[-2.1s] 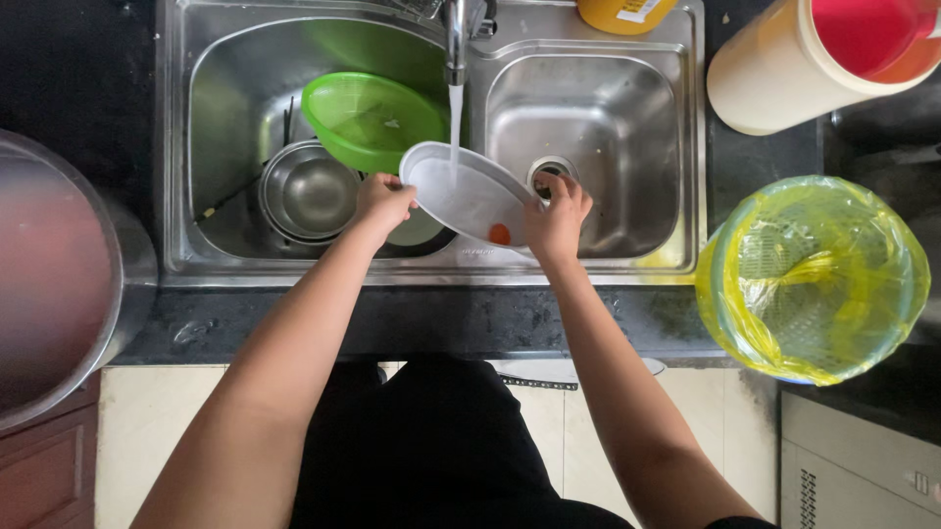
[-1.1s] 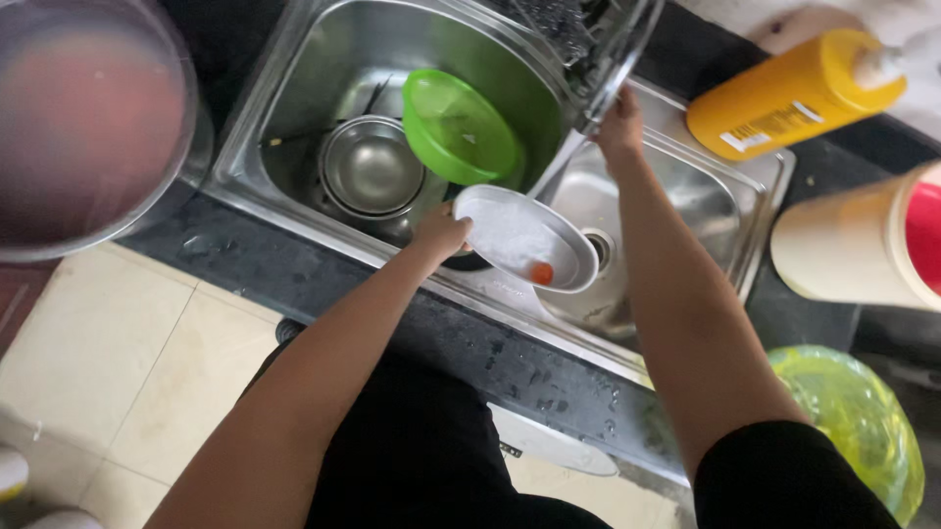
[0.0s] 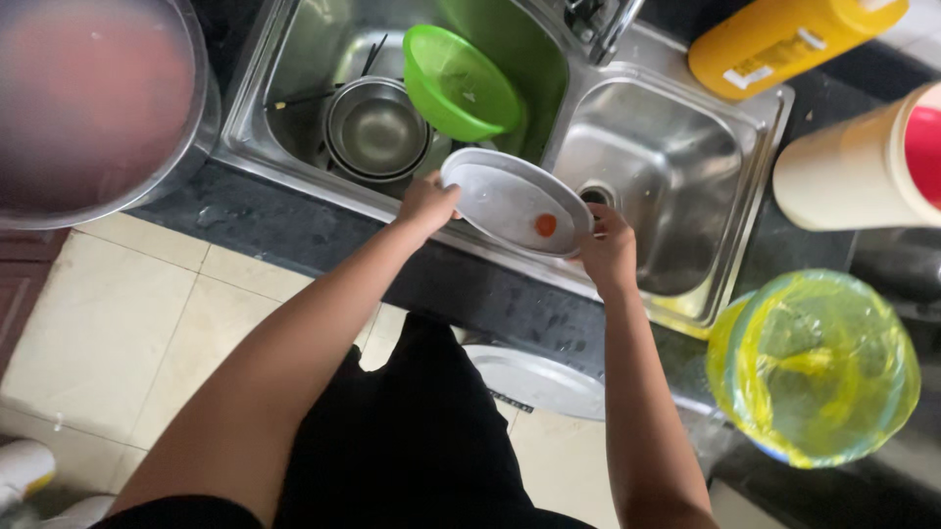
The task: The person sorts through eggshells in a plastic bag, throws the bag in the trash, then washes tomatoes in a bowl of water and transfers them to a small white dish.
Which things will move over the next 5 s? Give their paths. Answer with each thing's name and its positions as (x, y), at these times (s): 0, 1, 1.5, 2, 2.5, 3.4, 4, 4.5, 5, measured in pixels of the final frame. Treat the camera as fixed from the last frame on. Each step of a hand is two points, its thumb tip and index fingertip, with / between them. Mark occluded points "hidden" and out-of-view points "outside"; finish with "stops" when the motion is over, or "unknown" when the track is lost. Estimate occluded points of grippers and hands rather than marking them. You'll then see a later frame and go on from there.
white oval dish: (516, 201) (299, 267) stops
small orange-red tomato: (545, 225) (322, 269) (308, 291) stops
small orange-red tomato: hidden hidden hidden hidden hidden (116, 142) outside (297, 244) (143, 228)
left hand: (453, 190)/(453, 191) (215, 255)/(240, 259) (70, 57)/(97, 60) (142, 87)/(161, 76) (162, 127)/(176, 120) (74, 107)/(88, 79) (124, 128)/(141, 97) (150, 167)/(174, 136) (154, 138)/(161, 151)
right hand: (580, 233)/(584, 208) (352, 251)/(358, 225) (79, 141)/(81, 123) (144, 151)/(158, 137) (123, 153)/(135, 142) (114, 140)/(127, 129) (2, 93)/(16, 82) (293, 244)/(310, 235) (168, 176)/(167, 153)

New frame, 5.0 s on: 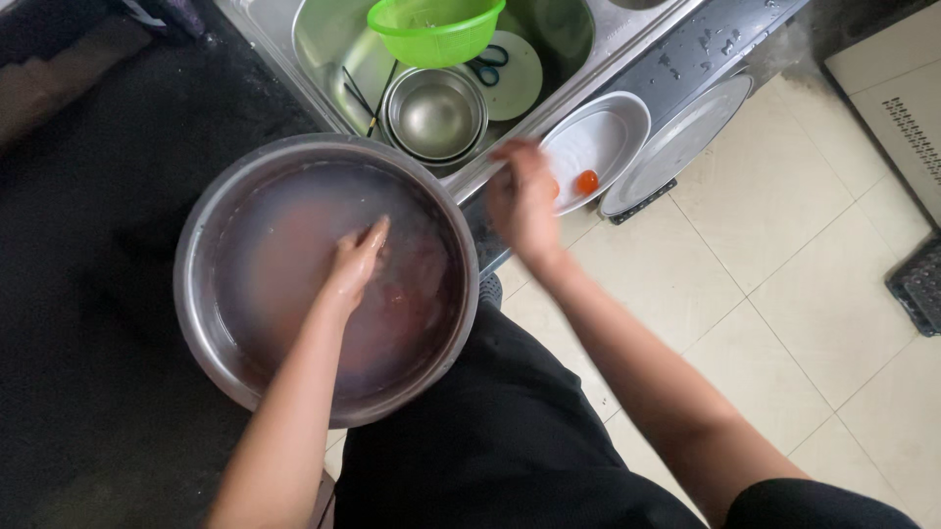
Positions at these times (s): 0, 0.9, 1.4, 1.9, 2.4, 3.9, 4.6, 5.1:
small orange-red tomato: hidden (379, 242) (386, 254) (550, 155) (531, 174) stops
small orange-red tomato: hidden hidden hidden hidden hidden hidden (567, 145) (432, 218)
left hand: (387, 226)/(387, 237) (330, 216)/(348, 231) (325, 212)/(320, 193) (373, 222)/(352, 190) (396, 241)/(386, 214) (337, 239)/(340, 212) (389, 259)/(379, 231) (396, 251)/(381, 231)
right hand: (502, 173)/(496, 152) (401, 205)/(375, 212) (401, 261)/(388, 243) (545, 162)/(548, 135) (559, 163)/(572, 124) (396, 227)/(388, 222) (550, 151)/(555, 135) (424, 234)/(413, 198)

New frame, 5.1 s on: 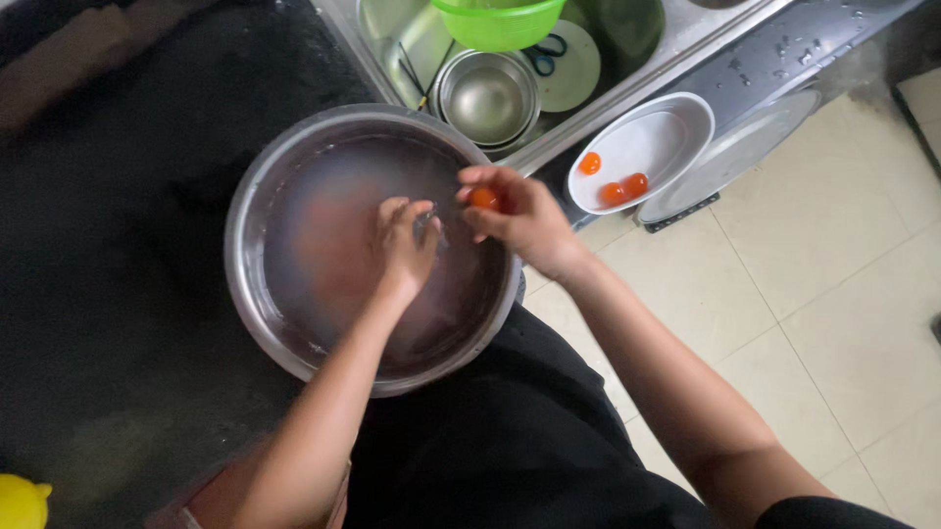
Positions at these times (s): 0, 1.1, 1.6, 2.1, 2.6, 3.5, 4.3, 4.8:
small orange-red tomato: (482, 200) (388, 240) (391, 228) (410, 224) (413, 212) (423, 210) (434, 206) (409, 227)
left hand: (437, 232)/(423, 210) (385, 215)/(400, 204) (409, 228)/(394, 201) (416, 243)/(406, 187) (409, 226)/(405, 183) (403, 213)/(402, 197) (385, 207)/(399, 198) (384, 201)/(419, 193)
right hand: (473, 216)/(464, 178) (453, 216)/(451, 193) (419, 235)/(402, 196) (434, 218)/(406, 201) (429, 222)/(407, 193) (436, 216)/(420, 186) (458, 190)/(424, 180) (410, 246)/(399, 202)

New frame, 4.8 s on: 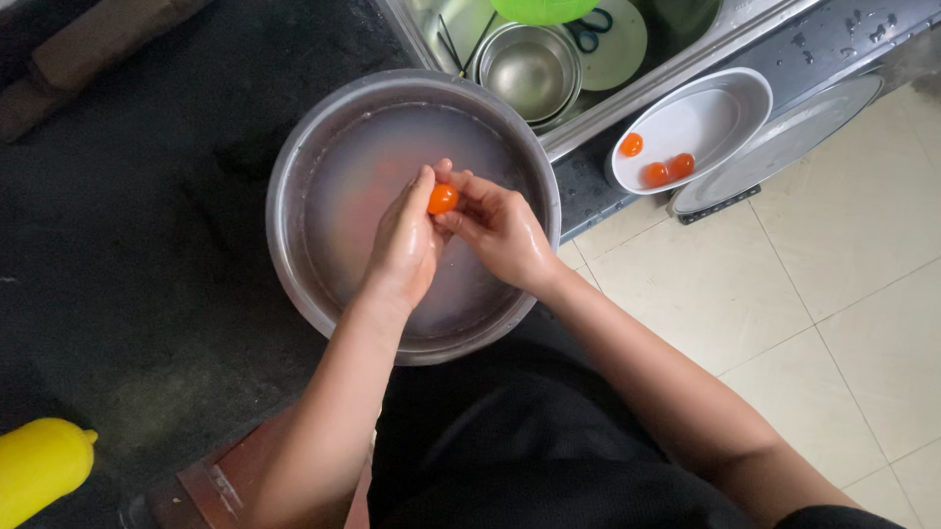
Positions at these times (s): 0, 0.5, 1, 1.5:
small orange-red tomato: (441, 198) (440, 209) (416, 201) (395, 206)
left hand: (418, 171)/(452, 166) (430, 179)/(445, 189) (403, 174)/(429, 177) (403, 175)/(430, 176)
right hand: (441, 217)/(433, 173) (447, 214)/(433, 196) (473, 192)/(461, 179) (436, 227)/(421, 187)

